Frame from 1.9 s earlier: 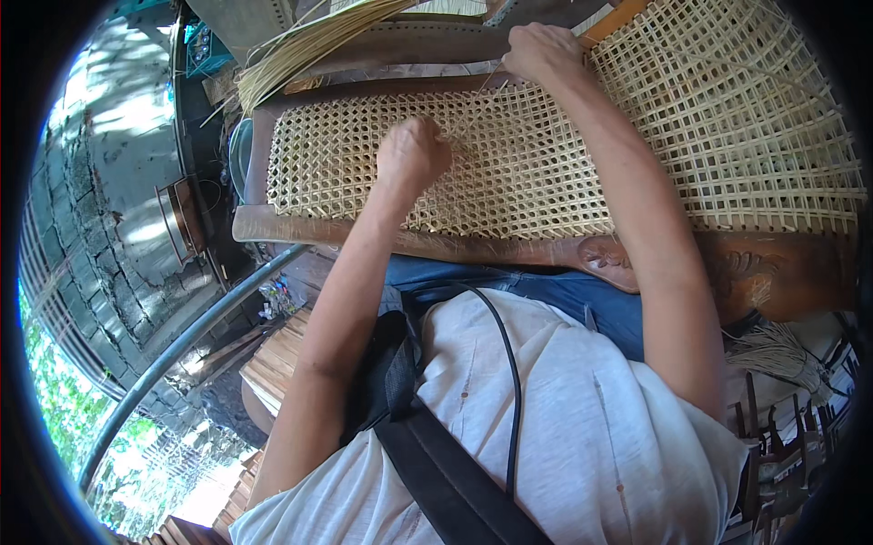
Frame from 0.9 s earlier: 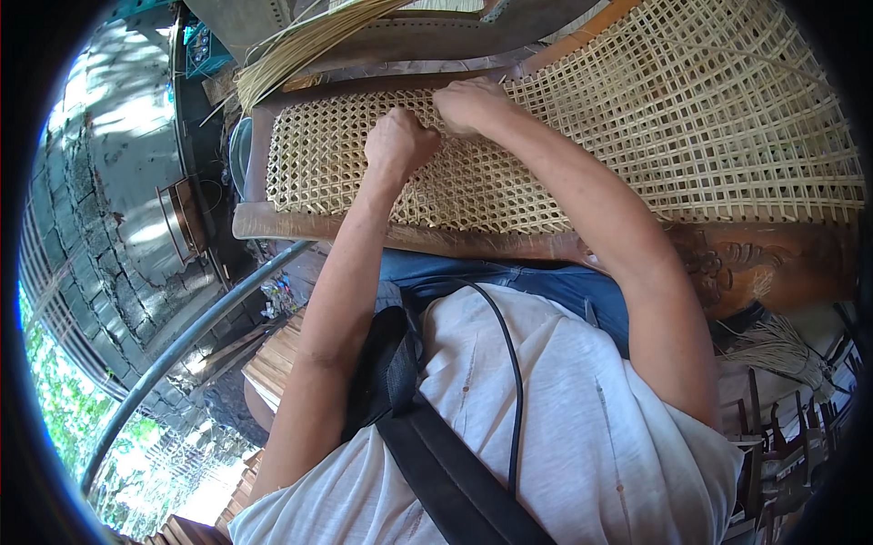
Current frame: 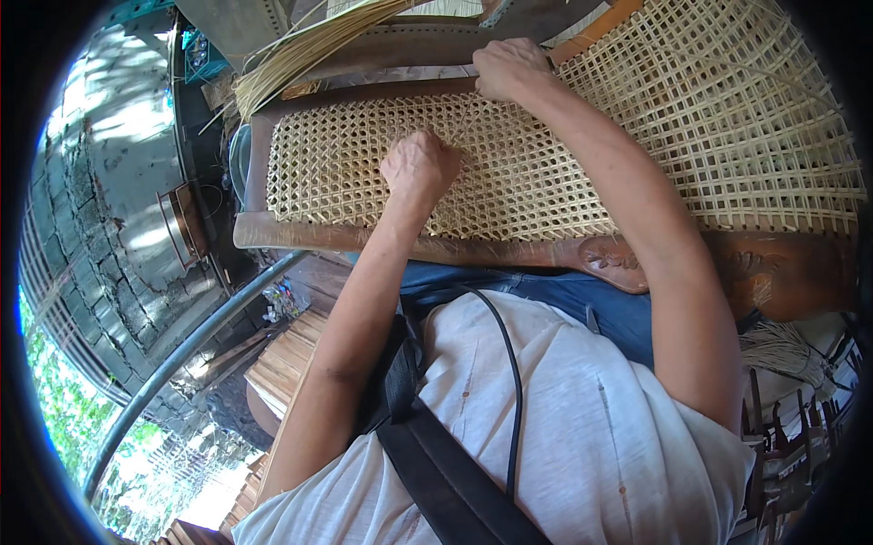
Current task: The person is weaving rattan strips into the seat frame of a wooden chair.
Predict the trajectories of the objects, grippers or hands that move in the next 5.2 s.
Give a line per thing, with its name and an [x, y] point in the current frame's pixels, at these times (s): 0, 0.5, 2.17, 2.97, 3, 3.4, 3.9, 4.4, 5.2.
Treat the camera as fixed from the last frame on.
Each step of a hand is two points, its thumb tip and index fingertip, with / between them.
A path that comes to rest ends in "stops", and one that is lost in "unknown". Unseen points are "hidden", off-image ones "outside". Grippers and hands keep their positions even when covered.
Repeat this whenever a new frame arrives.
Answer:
flat metal weaving tool: hidden hidden [489, 70] hidden hidden hidden [487, 111] stops
thin rattan strip: [464, 120] [457, 102] [473, 86] [452, 110] [455, 110] [452, 112] [449, 109] [453, 114] [458, 122]
left hand: [448, 153]/[436, 151] [451, 106]/[443, 112] [470, 80]/[472, 83] [459, 119]/[439, 119] [462, 119]/[442, 118] [460, 121]/[443, 120] [450, 121]/[440, 123] [459, 118]/[454, 118] [457, 108]/[461, 111]
right hand: [496, 83]/[496, 75] [484, 93]/[489, 87] [493, 61]/[513, 51] [473, 111]/[469, 104] [478, 112]/[474, 104] [479, 110]/[476, 100] [477, 109]/[474, 101] [484, 110]/[482, 97] [499, 110]/[488, 103]

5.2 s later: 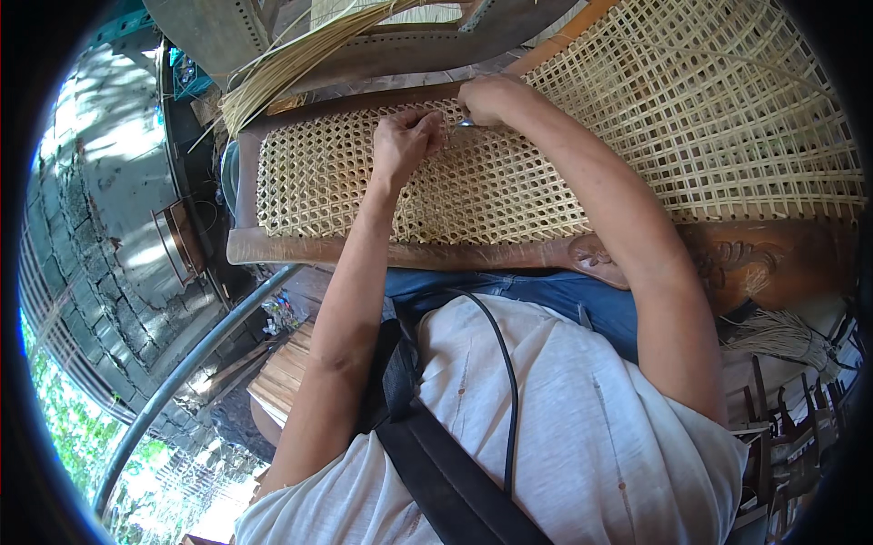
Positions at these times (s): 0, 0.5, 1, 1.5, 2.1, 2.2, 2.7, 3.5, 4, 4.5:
thin rattan strip: [442, 128] [431, 132] [441, 126] [444, 118] [447, 109] [444, 113] hidden hidden [455, 106] [475, 87]
left hand: [440, 114]/[444, 118] [421, 128]/[416, 128] [435, 126]/[429, 123] [442, 131]/[434, 133] [447, 106]/[433, 114] [441, 114]/[426, 118] [455, 115]/[430, 115] [458, 115]/[437, 112] [458, 119]/[445, 124] [468, 104]/[458, 104]
right hand: [483, 114]/[471, 107] [463, 114]/[455, 105] [471, 118]/[469, 112] [483, 93]/[482, 85] [483, 100]/[480, 94] [479, 102]/[472, 97] [466, 101]/[462, 99] [463, 103]/[461, 97] [469, 101]/[471, 87] [492, 63]/[503, 55]

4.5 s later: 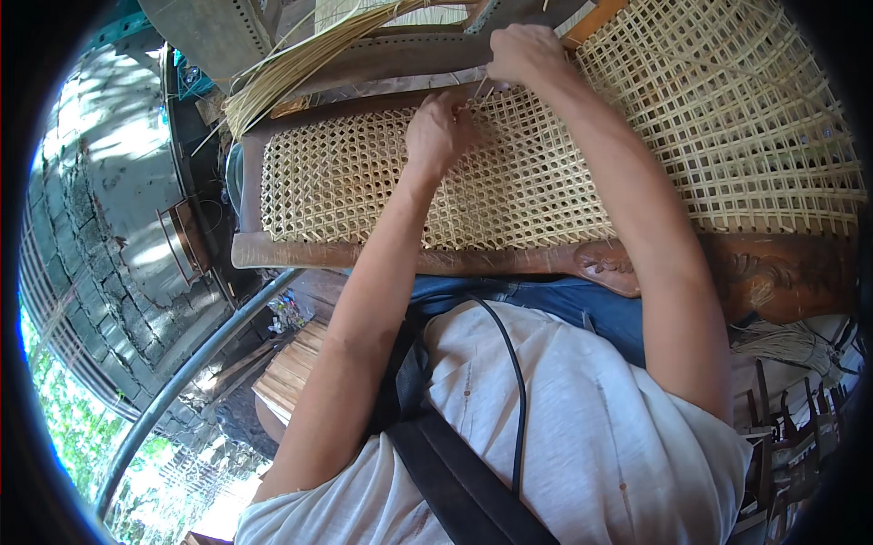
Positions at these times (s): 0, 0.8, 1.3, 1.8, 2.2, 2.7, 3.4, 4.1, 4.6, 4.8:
flat metal weaving tool: hidden hidden hidden hidden hidden [481, 107] [487, 97] [492, 89] [495, 83] [507, 118]
thin rattan strip: [479, 90] [467, 85] [460, 83] [464, 99] [478, 92] [472, 105] [483, 103] [479, 103] [475, 96] [456, 127]
left hand: [472, 108]/[462, 107] [456, 107]/[443, 114] [487, 108]/[470, 108] [464, 115]/[451, 107] [476, 105]/[464, 97] [465, 98]/[464, 115] [467, 98]/[468, 110] [470, 100]/[466, 106] [453, 93]/[453, 94] [501, 106]/[521, 108]
right hand: [496, 66]/[507, 58] [470, 99]/[464, 95] [481, 94]/[477, 84] [487, 89]/[487, 79] [487, 70]/[502, 56] [502, 94]/[500, 87] [499, 104]/[502, 94] [484, 94]/[501, 87] [502, 72]/[518, 68] [507, 89]/[505, 86]

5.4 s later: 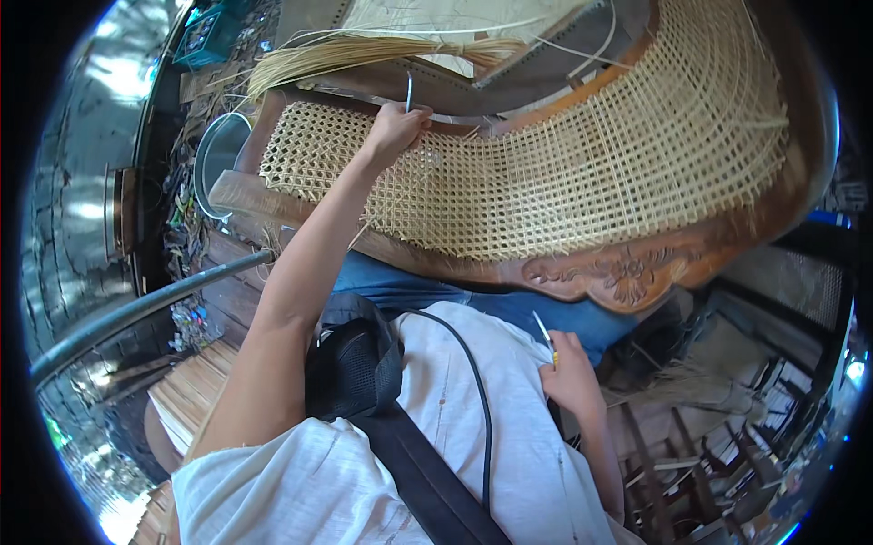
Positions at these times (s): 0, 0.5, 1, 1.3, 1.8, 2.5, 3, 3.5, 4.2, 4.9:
flat metal weaving tool: [409, 95] [458, 113] [467, 120] [468, 120] [420, 110] [352, 212] [353, 211] [325, 211] [339, 207] [307, 228]
yellow-handled pliers: [551, 347] [504, 159] [511, 156] [503, 158] [494, 162] [406, 264] [415, 265] hidden hidden hidden
left hand: [429, 112]/[434, 112] [462, 131]/[462, 134] [464, 135]/[456, 138] [468, 135]/[457, 137] [428, 128]/[422, 134] [357, 232]/[342, 231] [356, 230]/[344, 235] [338, 233]/[322, 233] [355, 225]/[334, 225] [317, 243]/[307, 244]
right hand: [549, 356]/[551, 332] [494, 144]/[495, 150] [500, 152]/[505, 157] [491, 145]/[491, 154] [470, 149]/[469, 152] [383, 253]/[384, 257] [385, 253]/[385, 256] [541, 373]/[542, 342] [371, 223]/[369, 214] [378, 214]/[380, 209]

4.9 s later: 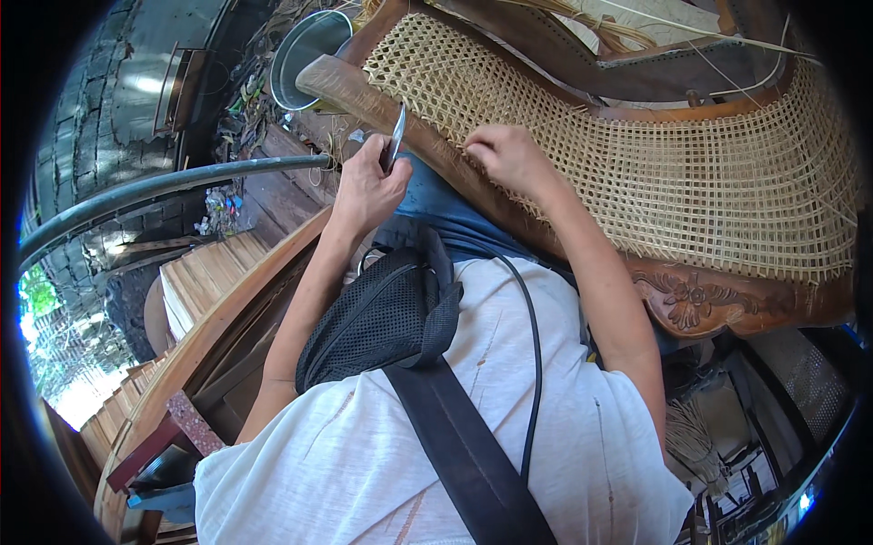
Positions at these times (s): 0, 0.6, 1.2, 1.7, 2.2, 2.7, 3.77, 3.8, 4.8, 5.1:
flat metal weaving tool: [396, 139] [480, 154] [472, 143] [468, 147] [550, 118] [479, 139] stops
thin rattan strip: [464, 150] [411, 144] [352, 140] [453, 142] [527, 121] [466, 132] [406, 158] [405, 158] [405, 160] [467, 136]
left hand: [403, 157]/[390, 155] [474, 167]/[471, 159] [447, 135]/[443, 129] [449, 142]/[445, 137] [517, 110]/[518, 116] [458, 125]/[446, 120] [450, 122]/[442, 120] [453, 122]/[443, 119] [453, 123]/[442, 120] [463, 131]/[448, 126]
right hand: [473, 150]/[477, 146] [482, 147]/[469, 152] [491, 146]/[492, 143] [487, 148]/[482, 142] [561, 114]/[577, 135] [502, 138]/[497, 134] [497, 137]/[488, 130] [499, 141]/[491, 133] [499, 134]/[489, 129] [496, 144]/[496, 140]

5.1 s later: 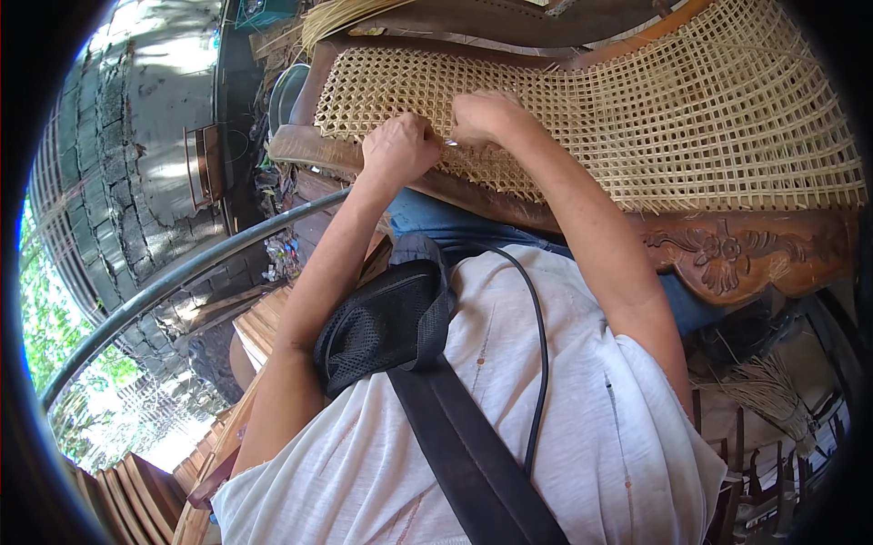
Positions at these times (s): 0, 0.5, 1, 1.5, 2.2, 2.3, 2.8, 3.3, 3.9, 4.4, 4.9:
flat metal weaving tool: [452, 142] [461, 134] [470, 127] hidden hidden hidden [486, 112] hidden hidden [487, 112] hidden
thin rattan strip: [445, 142] [487, 121] [400, 181] [401, 178] [451, 131] [466, 121] [405, 172] [401, 174] [490, 107] [468, 111] [474, 118]
left hand: [437, 140]/[424, 138] [438, 149]/[431, 145] [446, 120]/[432, 122] [437, 128]/[421, 130] [444, 133]/[435, 134] [445, 135]/[438, 137] [463, 101]/[455, 109] [444, 117]/[432, 118] [457, 130]/[446, 126] [466, 103]/[453, 110] [468, 113]/[454, 115]
right hand: [472, 141]/[475, 135] [525, 87]/[552, 94] [482, 122]/[489, 124] [467, 119]/[462, 116] [476, 127]/[478, 121] [493, 118]/[507, 115] [485, 105]/[500, 108] [480, 114]/[474, 115] [527, 91]/[539, 93] [496, 104]/[501, 106] [498, 110]/[493, 110]

